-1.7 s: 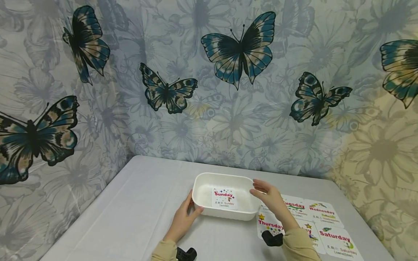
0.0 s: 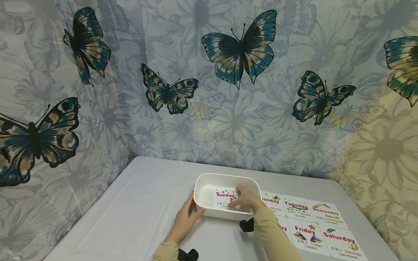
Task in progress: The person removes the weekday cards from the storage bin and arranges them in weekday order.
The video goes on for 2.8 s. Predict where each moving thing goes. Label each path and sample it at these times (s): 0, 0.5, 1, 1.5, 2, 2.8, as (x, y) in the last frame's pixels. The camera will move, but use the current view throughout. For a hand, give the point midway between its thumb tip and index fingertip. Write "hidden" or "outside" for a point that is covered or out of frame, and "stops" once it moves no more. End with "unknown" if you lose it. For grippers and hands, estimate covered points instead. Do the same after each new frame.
Sunday flashcard: (226, 199) (225, 200) (225, 200) (228, 197) (229, 196) (249, 194)
right hand: (239, 198) (239, 200) (238, 200) (241, 194) (243, 189) (267, 190)

